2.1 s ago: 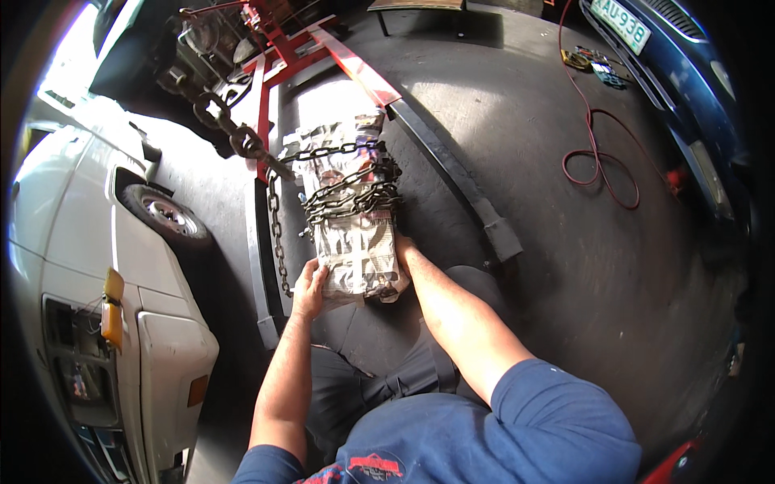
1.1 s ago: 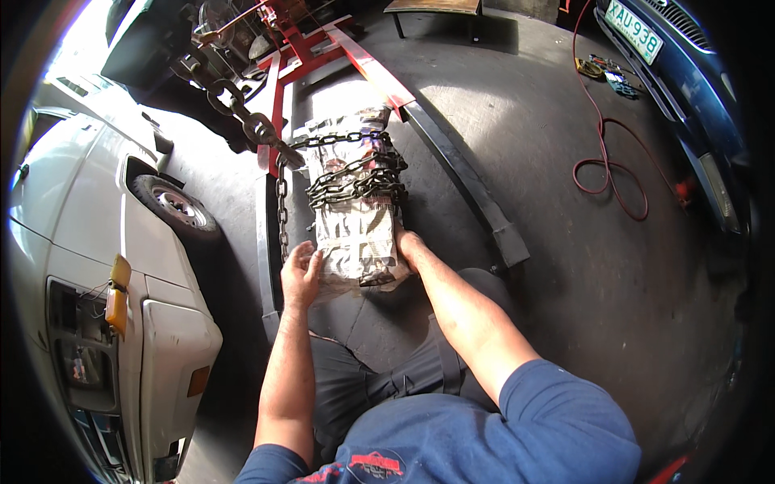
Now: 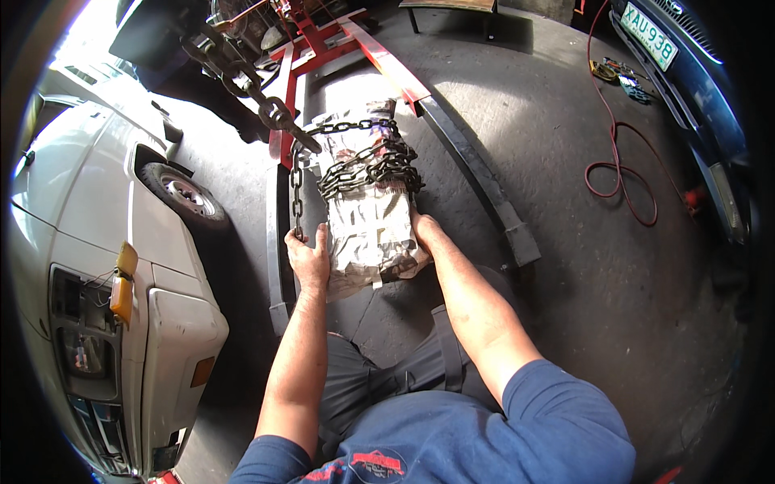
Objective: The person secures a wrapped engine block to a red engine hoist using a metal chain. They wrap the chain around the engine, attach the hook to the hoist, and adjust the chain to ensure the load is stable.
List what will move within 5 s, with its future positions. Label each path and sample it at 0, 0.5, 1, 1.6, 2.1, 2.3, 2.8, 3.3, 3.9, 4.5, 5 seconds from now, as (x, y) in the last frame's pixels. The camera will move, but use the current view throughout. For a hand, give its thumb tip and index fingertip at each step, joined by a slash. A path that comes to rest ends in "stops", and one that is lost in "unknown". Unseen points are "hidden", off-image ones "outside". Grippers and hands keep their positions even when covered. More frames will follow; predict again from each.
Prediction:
metal lifting chain: (355, 172) (355, 173) (354, 172) (352, 173) (349, 176) (353, 178) (355, 176) (357, 175) (370, 175) stops
left hand: (324, 227)/(294, 231) (330, 231)/(290, 235) (329, 231)/(294, 236) (311, 248)/(315, 262) (297, 259)/(329, 266) (297, 257)/(329, 263) (272, 259)/(305, 255) (269, 253)/(298, 255) (265, 237)/(279, 233) (262, 219)/(274, 220) (263, 216)/(276, 216)
right hand: (403, 199)/(405, 226) (406, 199)/(401, 223) (406, 208)/(402, 227) (410, 204)/(405, 223) (432, 193)/(431, 214) (441, 194)/(437, 210) (425, 204)/(433, 209) (428, 191)/(437, 190) (418, 193)/(440, 184) (426, 211)/(452, 192) (399, 223)/(427, 194)

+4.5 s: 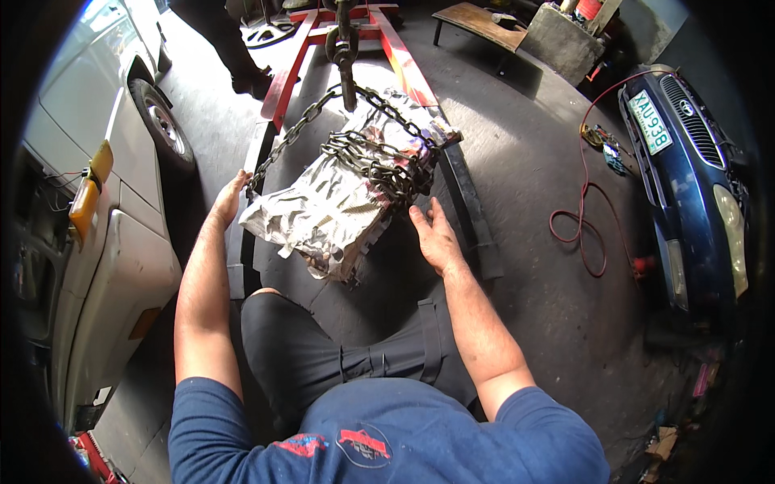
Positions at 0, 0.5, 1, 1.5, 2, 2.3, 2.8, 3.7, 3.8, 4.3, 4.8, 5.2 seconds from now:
metal lifting chain: (369, 159) (367, 154) (358, 148) (348, 145) (347, 140) (345, 137) (342, 136) (346, 139) (349, 137) (350, 137) (353, 131) (354, 132)
left hand: (241, 169)/(250, 174) (243, 166)/(254, 171) (249, 189)/(251, 195) (257, 228)/(273, 245) (245, 225)/(273, 241) (244, 220)/(277, 240) (242, 222)/(277, 241) (252, 225)/(277, 249) (248, 224)/(275, 247) (247, 223)/(268, 244) (256, 229)/(275, 246) (256, 227)/(276, 246)
right hand: (410, 208)/(435, 198) (384, 210)/(414, 193) (375, 194)/(423, 170) (386, 205)/(415, 194) (410, 193)/(406, 190) (411, 191)/(408, 187) (417, 190)/(404, 186) (418, 222)/(411, 232) (409, 230)/(399, 237) (403, 252)/(401, 264) (420, 249)/(416, 259) (417, 243)/(412, 253)

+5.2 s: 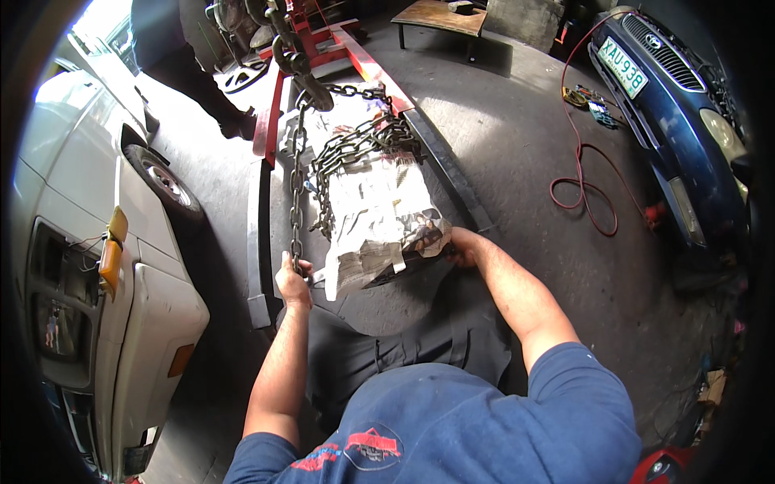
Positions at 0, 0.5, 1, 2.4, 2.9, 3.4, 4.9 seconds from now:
newspaper-wrapped engine block: (373, 191) (360, 192) (352, 194) (368, 188) (364, 194) (370, 193) (358, 204)
metal lifting chain: (355, 143) (345, 144) (343, 146) (339, 152) (343, 153) (351, 151) (344, 129)
left hand: (282, 252)/(305, 266) (270, 255)/(296, 268) (243, 239)/(275, 240) (297, 241)/(316, 265) (291, 250)/(295, 247) (310, 235)/(304, 222) (270, 215)/(264, 197)
right hand: (438, 234)/(436, 244) (431, 230)/(430, 246) (435, 224)/(427, 243) (465, 217)/(458, 222) (459, 222)/(456, 228) (468, 227)/(462, 229) (433, 233)/(426, 250)

